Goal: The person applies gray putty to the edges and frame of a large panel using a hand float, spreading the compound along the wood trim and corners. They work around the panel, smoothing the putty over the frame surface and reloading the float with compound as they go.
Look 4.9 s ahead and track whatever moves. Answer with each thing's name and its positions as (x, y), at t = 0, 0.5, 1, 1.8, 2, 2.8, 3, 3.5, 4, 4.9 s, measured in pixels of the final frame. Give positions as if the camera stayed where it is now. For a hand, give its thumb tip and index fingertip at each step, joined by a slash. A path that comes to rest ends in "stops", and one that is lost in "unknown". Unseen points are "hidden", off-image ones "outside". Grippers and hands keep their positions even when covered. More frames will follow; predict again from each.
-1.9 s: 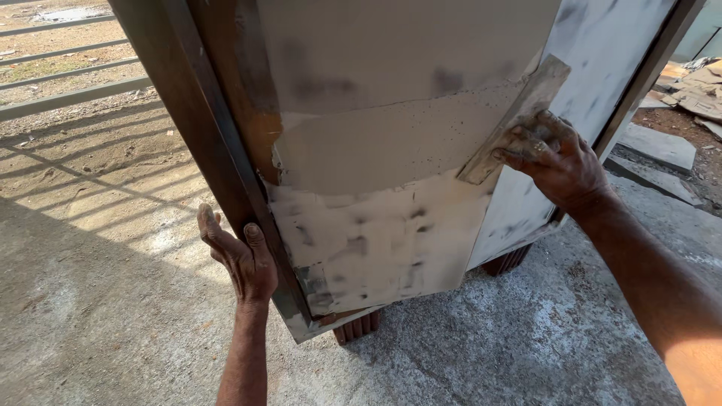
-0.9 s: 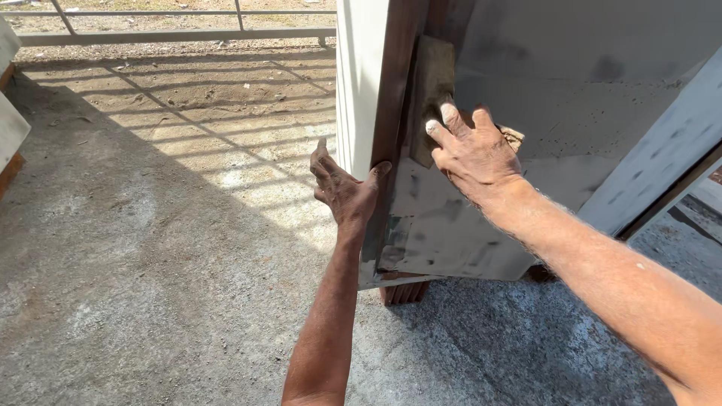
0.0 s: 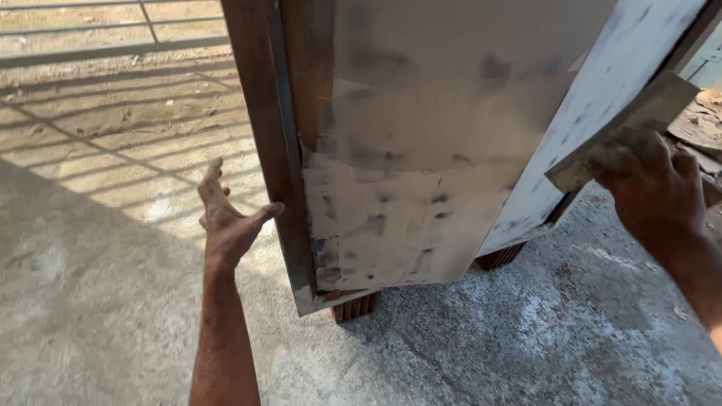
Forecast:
wide T-shaped putty scraper: (623, 135) (367, 218) (355, 189) (517, 173) (552, 181) (347, 177) (346, 168) (366, 168) (527, 169) (384, 233)
left hand: (298, 198)/(216, 137) (297, 184)/(211, 147) (298, 188)/(233, 156) (288, 213)/(249, 173) (287, 212)/(247, 173) (289, 189)/(216, 154) (286, 188)/(216, 155) (301, 193)/(224, 153) (295, 203)/(220, 157) (298, 206)/(238, 176)
right hand: (608, 179)/(590, 163) (381, 256)/(365, 239) (364, 226)/(349, 210) (522, 205)/(499, 200) (542, 212)/(528, 203) (361, 223)/(350, 211) (359, 217)/(348, 203) (373, 213)/(367, 200) (527, 216)/(513, 201) (367, 261)/(355, 239)

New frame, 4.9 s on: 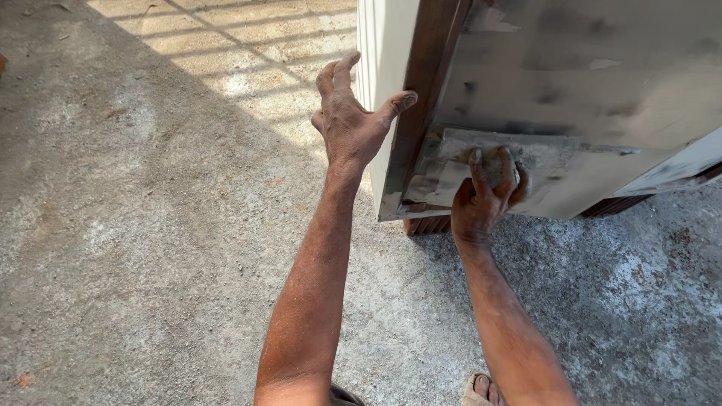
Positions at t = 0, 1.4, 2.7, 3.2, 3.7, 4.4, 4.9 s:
wide T-shaped putty scraper: (504, 150) (486, 142) (532, 216) (466, 133) (466, 121) (597, 149) (688, 211)
left hand: (421, 94)/(353, 44) (428, 112)/(362, 31) (414, 110)/(365, 87) (419, 96)/(378, 92) (422, 102)/(379, 90) (432, 117)/(393, 97) (421, 117)/(388, 108)
right hand: (472, 178)/(467, 150) (479, 186)/(462, 166) (522, 244)/(518, 218) (463, 181)/(450, 164) (456, 169)/(449, 152) (575, 189)/(566, 172) (652, 238)/(643, 224)

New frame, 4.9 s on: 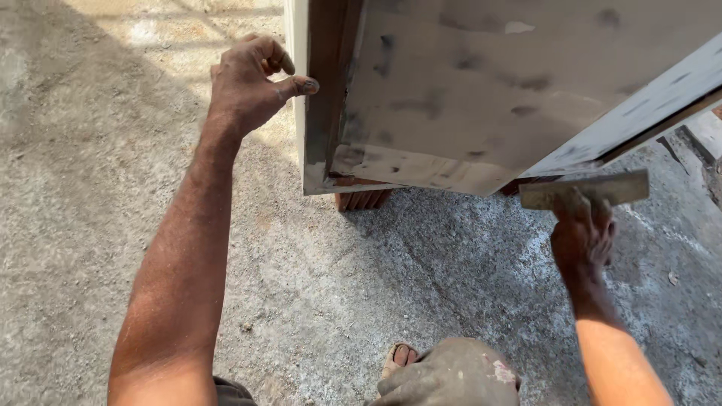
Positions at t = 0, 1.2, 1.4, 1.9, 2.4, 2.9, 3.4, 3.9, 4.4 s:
wide T-shaped putty scraper: (584, 191) (421, 158) (385, 132) (487, 158) (559, 205) (389, 123) (435, 132) (576, 192) (461, 186)
left hand: (339, 76)/(303, 62) (254, 137)/(232, 131) (254, 178)/(235, 172) (276, 143)/(250, 119) (227, 147)/(207, 137) (312, 155)/(309, 132) (318, 173)/(332, 153) (317, 121)/(310, 110) (300, 91)/(271, 89)
right hand: (555, 215)/(549, 201) (405, 193)/(391, 174) (383, 174)/(369, 154) (473, 187)/(457, 171) (526, 222)/(517, 207) (379, 167)/(371, 145) (421, 170)/(420, 153) (542, 215)/(538, 203) (439, 197)/(436, 178)

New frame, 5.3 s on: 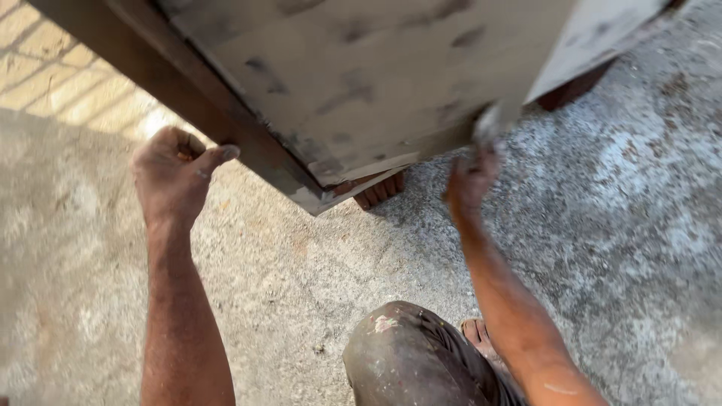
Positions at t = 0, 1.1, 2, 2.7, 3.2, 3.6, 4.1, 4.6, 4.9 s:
wide T-shaped putty scraper: (487, 126) (491, 124) (428, 178) (424, 123) (389, 120) (383, 125) (382, 124) (397, 124) (388, 125)
left hand: (231, 148)/(203, 160) (233, 150)/(206, 164) (233, 192)/(219, 194) (226, 206)/(218, 210) (272, 227)/(242, 215) (256, 238)/(219, 222) (230, 234)/(202, 230) (239, 231)/(209, 223) (229, 235)/(200, 226)
right hand: (461, 165)/(480, 138) (464, 147)/(483, 116) (411, 205)/(395, 184) (426, 169)/(399, 154) (400, 164)/(379, 149) (395, 160)/(367, 147) (394, 167)/(369, 152) (399, 164)/(378, 150) (396, 164)/(371, 149)

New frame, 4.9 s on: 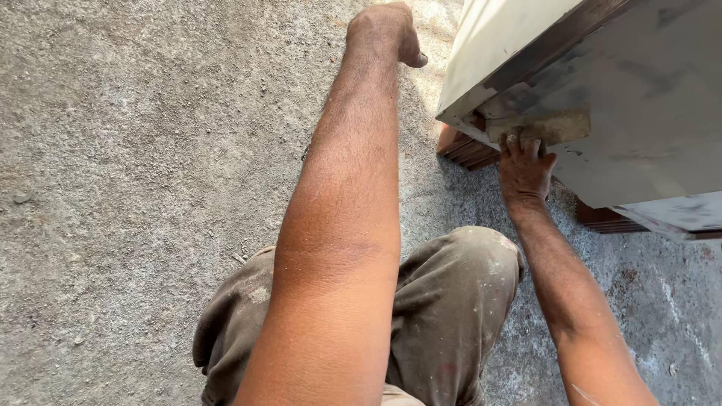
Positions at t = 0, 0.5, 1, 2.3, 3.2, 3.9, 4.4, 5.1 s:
wide T-shaped putty scraper: (538, 127) (558, 139) (547, 129) (572, 247) (511, 211) (651, 58) (619, 41) (498, 42)
left hand: (434, 63)/(401, 25) (439, 67)/(405, 37) (420, 70)/(382, 42) (416, 77)/(387, 79) (604, 23)/outside (600, 114)/(571, 130) (576, 96)/(551, 111) (468, 99)/(445, 127)
right hand: (505, 155)/(503, 127) (521, 170)/(519, 145) (512, 169)/(510, 137) (568, 255)/(569, 248) (526, 237)/(515, 206) (633, 106)/(662, 88) (588, 96)/(630, 88) (428, 157)/(463, 128)

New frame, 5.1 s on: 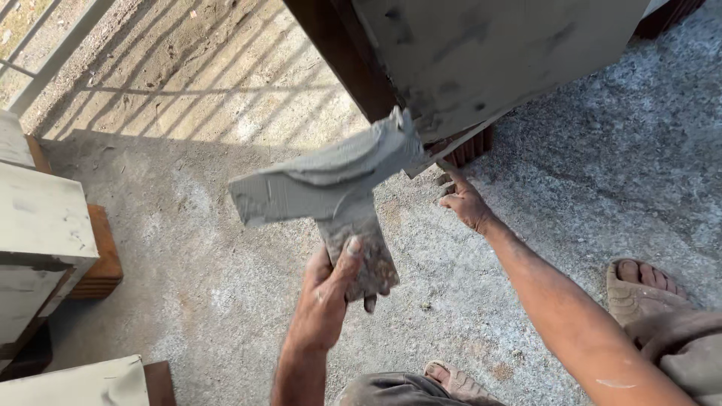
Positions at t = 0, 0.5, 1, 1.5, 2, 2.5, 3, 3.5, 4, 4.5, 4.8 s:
wide T-shaped putty scraper: (336, 189) (382, 244) (351, 244) (378, 223) (587, 71) outside outside (698, 9) (697, 19) (703, 6) outside
left hand: (358, 242)/(377, 250) (395, 293)/(402, 297) (373, 291)/(380, 301) (404, 273)/(409, 288) (574, 153)/(563, 165) outside/(701, 81) outside/(716, 67) outside/(711, 81) outside/(710, 81) outside/(708, 76) outside
right hand: (436, 196)/(429, 152) (432, 194)/(414, 161) (442, 192)/(416, 168) (480, 199)/(472, 196) (643, 84)/(644, 55) outside outside outside outside outside outside

